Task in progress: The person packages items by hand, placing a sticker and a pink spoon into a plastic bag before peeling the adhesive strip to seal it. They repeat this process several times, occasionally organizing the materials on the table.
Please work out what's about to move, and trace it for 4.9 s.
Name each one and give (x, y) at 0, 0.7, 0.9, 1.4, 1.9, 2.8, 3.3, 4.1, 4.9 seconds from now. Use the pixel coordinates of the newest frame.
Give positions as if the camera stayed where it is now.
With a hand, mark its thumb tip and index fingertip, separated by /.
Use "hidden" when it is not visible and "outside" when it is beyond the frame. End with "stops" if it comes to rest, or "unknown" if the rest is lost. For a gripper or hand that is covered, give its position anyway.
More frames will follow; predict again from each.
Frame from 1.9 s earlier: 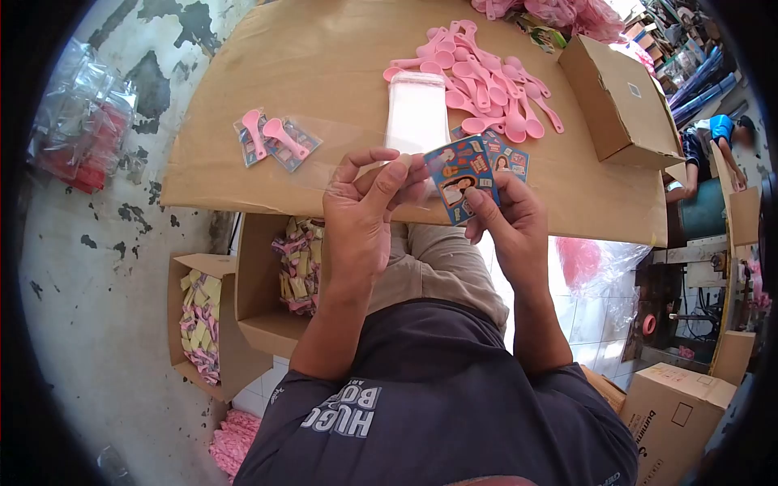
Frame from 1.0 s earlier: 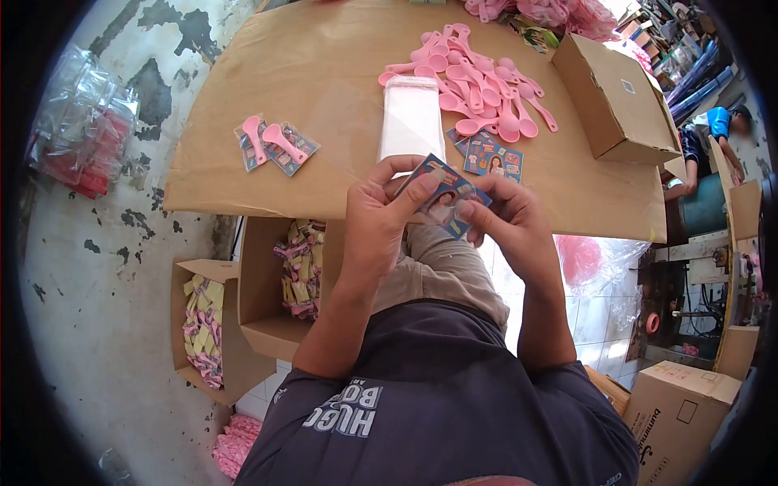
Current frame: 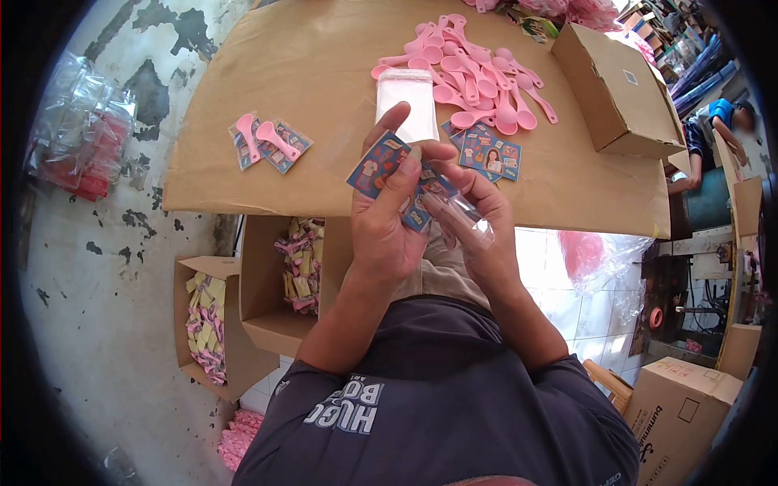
blue sticker card: (399, 181) (299, 182) (289, 185) (310, 164) (376, 186) (397, 193) (430, 209) (437, 222) (413, 188)
clear plastic bag: (425, 194) (323, 184) (312, 187) (332, 163) (387, 186) (395, 191) (432, 197) (438, 211) (413, 182)
pink plastic spoon: (537, 98) (537, 98) (532, 94) (430, 197) (378, 172) (394, 171) (417, 252) hidden (413, 220)
left hand: (408, 159)/(399, 105) (269, 150)/(288, 129) (255, 158)/(277, 134) (265, 144)/(290, 114) (331, 142)/(374, 117) (389, 140)/(437, 132) (436, 181)/(439, 149) (443, 211)/(443, 152) (408, 172)/(415, 154)
right hand: (429, 198)/(445, 195) (546, 106)/(546, 100) (545, 103)/(546, 93) (467, 217)/(457, 204) (434, 213)/(441, 189) (434, 203)/(415, 194) (445, 191)/(462, 147) (479, 147)/(479, 134) (526, 320)/(528, 314)

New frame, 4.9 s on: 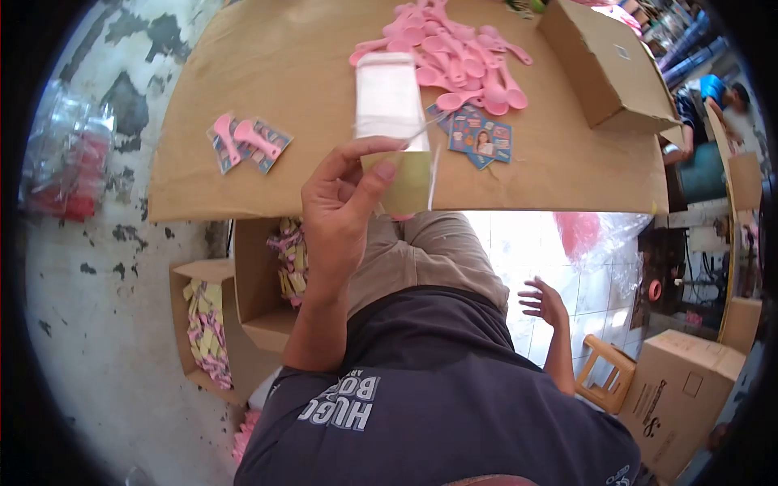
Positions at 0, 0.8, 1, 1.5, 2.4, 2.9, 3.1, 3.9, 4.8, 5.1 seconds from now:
blue sticker card: (399, 182) (433, 205) (428, 207) (419, 222) (260, 146) (257, 135) stops
clear plastic bag: (399, 176) (433, 205) (428, 207) (419, 222) (259, 143) (257, 131) stops
pink plastic spoon: (401, 217) (412, 241) (415, 247) (423, 263) (265, 137) (256, 120) (254, 127) stops
bunch of clear plastic bags: (389, 100) (389, 100) (389, 100) (389, 100) (389, 100) (389, 100) (389, 100) (374, 118) (383, 139) (384, 138)
left hand: (392, 165)/(399, 144) (412, 181)/(413, 158) (408, 182)/(408, 157) (379, 193)/(385, 184) (251, 153)/(253, 129) (273, 146)/(271, 131) (282, 150)/(281, 130) (353, 176)/(362, 129) (348, 137)/(347, 104) (361, 139)/(354, 101)
right hand: (526, 300)/(528, 295) (468, 179)/(460, 166) (464, 172)/(457, 163) (471, 182)/(454, 183) (454, 172)/(463, 144) (409, 163)/(411, 132) (396, 165)/(398, 134) (397, 163)/(390, 130) (401, 119)/(399, 110) (401, 122)/(399, 106)

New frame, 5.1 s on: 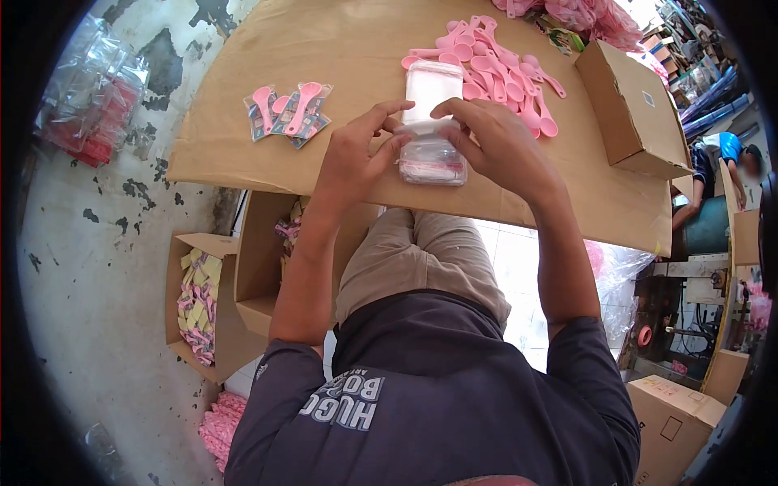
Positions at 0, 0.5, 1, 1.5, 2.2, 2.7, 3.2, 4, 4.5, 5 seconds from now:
bunch of clear plastic bags: (432, 139) (433, 138) (485, 32) (436, 156) (397, 147) (388, 150) (381, 153) (389, 156) stops
left hand: (409, 136)/(410, 100) (398, 123)/(389, 89) (415, 126)/(403, 104) (459, 136)/(489, 124) (389, 111)/(402, 80) (406, 126)/(409, 103) (395, 131)/(397, 103) (410, 136)/(416, 110) (395, 133)/(397, 105) (396, 133)/(403, 105)
right hand: (449, 128)/(449, 113) (451, 121)/(454, 109) (540, 26)/(541, 23) (467, 96)/(471, 86) (468, 191)/(463, 182) (484, 174)/(496, 165) (477, 175)/(476, 176) (477, 176)/(478, 175) (488, 180)/(480, 166) (481, 184)/(492, 163)

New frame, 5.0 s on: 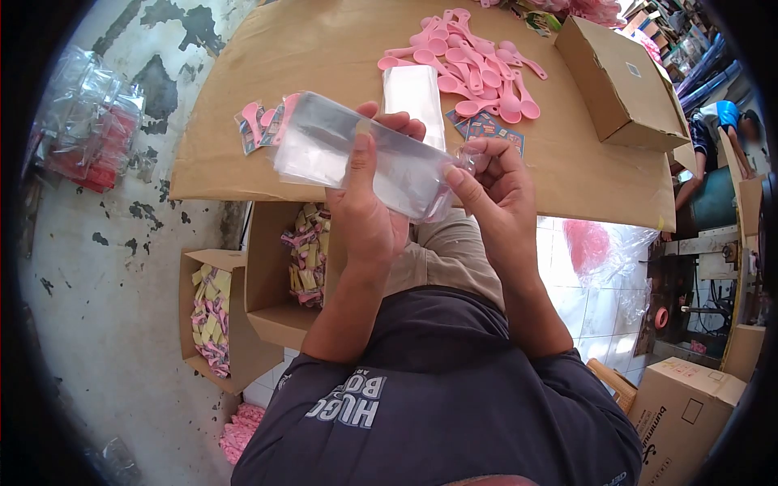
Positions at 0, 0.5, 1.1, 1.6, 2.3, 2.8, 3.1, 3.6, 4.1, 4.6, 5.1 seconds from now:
bunch of clear plastic bags: (367, 156) (370, 158) (384, 155) (383, 155) (371, 157) (370, 166) (372, 159) (341, 147) (373, 165) (444, 226) (399, 186)
left hand: (358, 130)/(368, 103) (341, 128)/(349, 99) (349, 136)/(367, 97) (343, 123)/(380, 98) (356, 136)/(351, 95) (308, 147)/(337, 97) (392, 139)/(415, 113) (355, 147)/(372, 77) (400, 214)/(390, 136) (451, 239)/(424, 174) (438, 211)/(415, 149)
right hand: (451, 170)/(464, 149) (436, 189)/(424, 172) (450, 179)/(450, 162) (446, 199)/(431, 176) (440, 179)/(430, 176) (436, 187)/(427, 200) (397, 202)/(415, 199) (377, 224)/(393, 112) (404, 274)/(437, 89) (558, 216)/(569, 1) (417, 239)/(423, 102)

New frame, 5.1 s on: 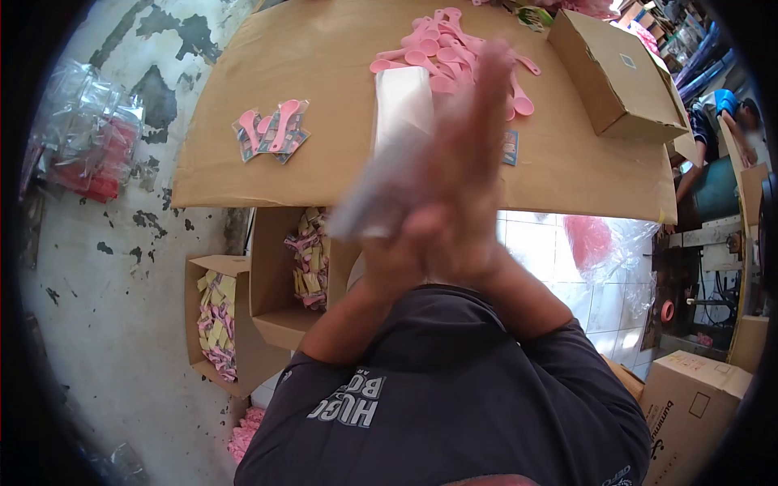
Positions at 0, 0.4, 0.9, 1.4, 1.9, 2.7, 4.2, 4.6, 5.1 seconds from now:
bunch of clear plastic bags: (387, 188) (349, 166) (352, 193) (325, 175) (320, 196) (337, 199) (375, 102) (389, 92) (389, 92)
clear plastic bag: hidden hidden hidden hidden hidden hidden (381, 107) (358, 93) (323, 86)
blue sticker card: (509, 147) (509, 147) (509, 147) (509, 147) (509, 147) (509, 147) (509, 147) (509, 147) (464, 107)
left hand: (429, 211)/(405, 151) (314, 125)/(320, 76) (337, 115)/(352, 75) (343, 124)/(345, 88) (335, 139)/(346, 95) (342, 142)/(351, 99) (386, 118)/(370, 131) (376, 121)/(368, 131) (341, 109)/(345, 109)
right hand: (401, 241)/(400, 106) (528, 170)/(499, 143) (421, 192)/(425, 187) (443, 168)/(457, 168) (439, 173)/(441, 167) (444, 180)/(427, 165) (416, 110)/(429, 152) (510, 130)/(523, 127) (495, 148)/(502, 114)

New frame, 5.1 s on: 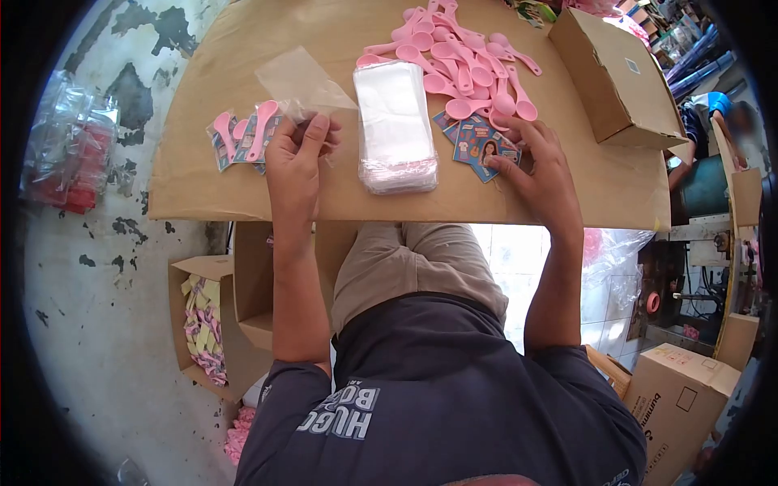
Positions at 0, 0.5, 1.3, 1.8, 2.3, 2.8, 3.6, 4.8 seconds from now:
clear plastic bag: (304, 87) (326, 122) (382, 163) (402, 169) (401, 168) (420, 197) (327, 193) (389, 168)
blue sticker card: (491, 148) (498, 144) (445, 201) (448, 191) (411, 167) (400, 205) (290, 191) (355, 172)
pink plastic spoon: (523, 100) (523, 100) (523, 100) (523, 100) (523, 100) (523, 100) (523, 100) (399, 183)
left hand: (325, 114)/(329, 113) (331, 122)/(340, 107) (401, 149)/(421, 136) (420, 154)/(443, 148) (440, 185)/(439, 138) (403, 155)/(411, 90) (258, 152)/(284, 121) (306, 134)/(346, 90)
right hand: (495, 158)/(505, 121) (513, 144)/(509, 135) (447, 192)/(444, 190) (475, 183)/(474, 175) (449, 173)/(440, 170) (429, 194)/(449, 193) (542, 81)/(525, 73) (458, 212)/(453, 189)

